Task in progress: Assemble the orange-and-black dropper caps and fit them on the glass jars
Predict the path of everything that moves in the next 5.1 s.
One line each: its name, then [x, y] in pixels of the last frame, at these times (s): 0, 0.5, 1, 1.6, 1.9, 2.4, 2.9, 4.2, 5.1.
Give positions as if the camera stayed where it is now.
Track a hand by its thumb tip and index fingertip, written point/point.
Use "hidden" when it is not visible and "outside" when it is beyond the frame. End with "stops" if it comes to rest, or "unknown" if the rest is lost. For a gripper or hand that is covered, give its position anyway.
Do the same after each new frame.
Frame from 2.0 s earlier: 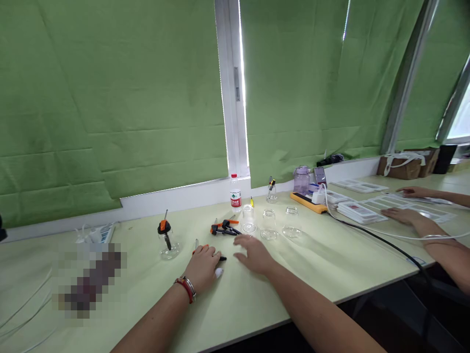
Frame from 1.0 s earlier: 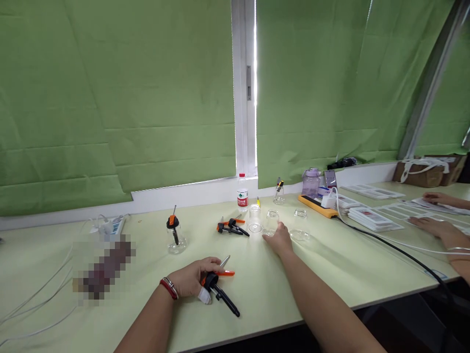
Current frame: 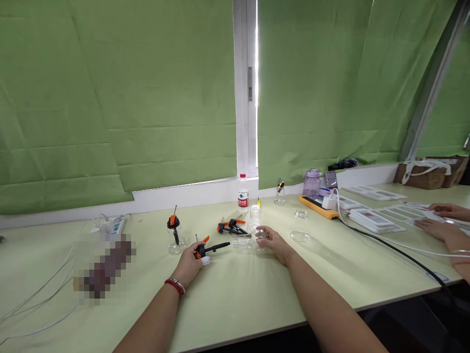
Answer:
orange-and-black dropper cap: [208, 249] [215, 254] [220, 254] [218, 254] [218, 254] [218, 255] [218, 256] [215, 256] [214, 255]
clear glass jar: [248, 242] [236, 249] [235, 252] [235, 253] [235, 252] [236, 254] [236, 254] [234, 255] [232, 254]
left hand: [212, 257]/[207, 244] [220, 262]/[217, 246] [221, 265]/[221, 247] [221, 264]/[221, 250] [220, 261]/[220, 249] [219, 263]/[221, 250] [220, 263]/[221, 250] [219, 266]/[218, 250] [217, 266]/[216, 250]
right hand: [259, 240]/[257, 230] [244, 250]/[242, 239] [244, 249]/[242, 239] [244, 261]/[243, 241] [245, 264]/[244, 240] [246, 265]/[243, 240] [245, 266]/[243, 242] [244, 254]/[240, 240] [243, 245]/[240, 251]

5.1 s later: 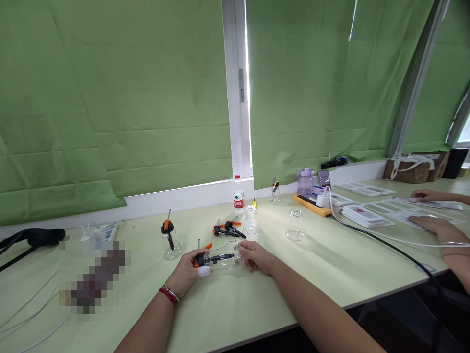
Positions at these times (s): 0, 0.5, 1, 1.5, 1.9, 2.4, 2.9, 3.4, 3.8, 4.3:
right hand: [238, 247]/[236, 253] [239, 252]/[233, 236] [240, 241]/[234, 256] [238, 244]/[235, 255] [239, 255]/[233, 237] [239, 245]/[232, 246] [239, 242]/[235, 255] [237, 248]/[232, 247] [238, 254]/[234, 237] [238, 249]/[233, 243]

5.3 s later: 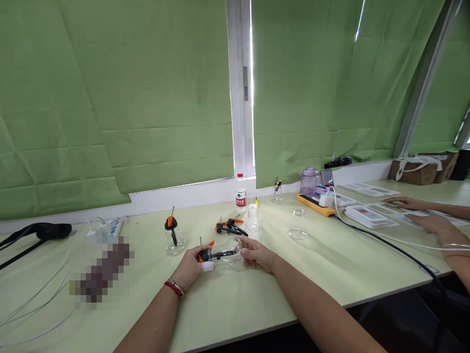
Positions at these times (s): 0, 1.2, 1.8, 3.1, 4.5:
right hand: [240, 251]/[234, 240] [239, 246]/[235, 247] [240, 241]/[235, 250] [240, 252]/[236, 235] [240, 244]/[234, 242]

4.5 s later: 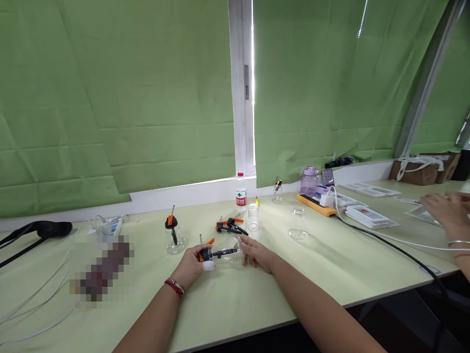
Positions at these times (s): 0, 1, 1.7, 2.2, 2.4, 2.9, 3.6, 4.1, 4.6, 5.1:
orange-and-black dropper cap: [212, 254] [213, 254] [212, 253] [212, 252] [209, 248] [200, 230] [189, 222] stops
clear glass jar: [229, 252] [229, 253] [229, 252] [229, 251] [226, 255] [202, 243] [192, 236] [189, 234] stops
orange-and-black dropper cap: [225, 227] [225, 227] [225, 227] [225, 227] [225, 227] [225, 227] [225, 227] [225, 227] [220, 233] [218, 252]
left hand: [216, 265]/[214, 248] [216, 266]/[214, 249] [216, 264]/[214, 248] [215, 261]/[213, 246] [211, 248]/[211, 235] [203, 226]/[200, 216] [190, 235]/[197, 220] [209, 245]/[209, 237] [208, 248]/[207, 242] [218, 262]/[217, 240]
right hand: [240, 243]/[234, 241] [239, 243]/[234, 244] [238, 248]/[234, 238] [240, 245]/[233, 243] [237, 259]/[230, 246] [235, 265]/[229, 249] [235, 258]/[232, 242] [230, 241]/[232, 232] [231, 243]/[231, 241] [237, 239]/[236, 241]

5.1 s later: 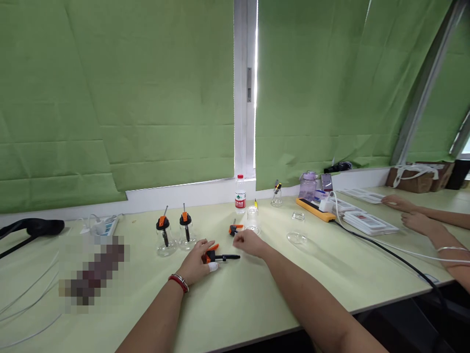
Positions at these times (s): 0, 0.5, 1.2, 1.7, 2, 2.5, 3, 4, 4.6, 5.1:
orange-and-black dropper cap: [217, 256] [218, 257] [215, 254] [210, 247] [211, 249] [220, 254] [219, 258] [215, 255] stops
clear glass jar: [252, 220] [253, 219] [257, 221] [257, 241] [248, 248] [236, 253] [235, 258] [232, 254] [233, 258] [231, 258]
left hand: [216, 265]/[215, 242] [217, 269]/[218, 254] [216, 263]/[215, 251] [209, 255]/[205, 242] [211, 258]/[207, 244] [221, 264]/[216, 250] [223, 266]/[214, 255] [223, 265]/[219, 249] stops
right hand: [235, 243]/[235, 244] [246, 227]/[257, 216] [256, 225]/[257, 218] [262, 231]/[261, 232] [251, 239]/[252, 237] [241, 244]/[242, 241] [238, 248]/[238, 242] [243, 249]/[238, 235] [244, 234]/[236, 248] [241, 247]/[236, 248]

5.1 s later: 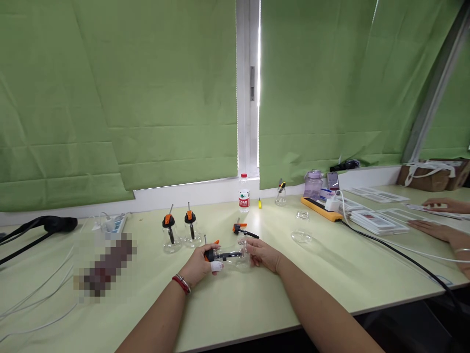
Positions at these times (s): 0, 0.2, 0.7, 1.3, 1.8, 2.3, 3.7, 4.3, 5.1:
right hand: [245, 245]/[239, 246] [247, 234]/[240, 250] [245, 244]/[238, 243] [245, 245]/[238, 237] [245, 236]/[237, 237] [245, 236]/[240, 252] [245, 235]/[239, 252] [243, 239]/[238, 247] [243, 240]/[237, 246]

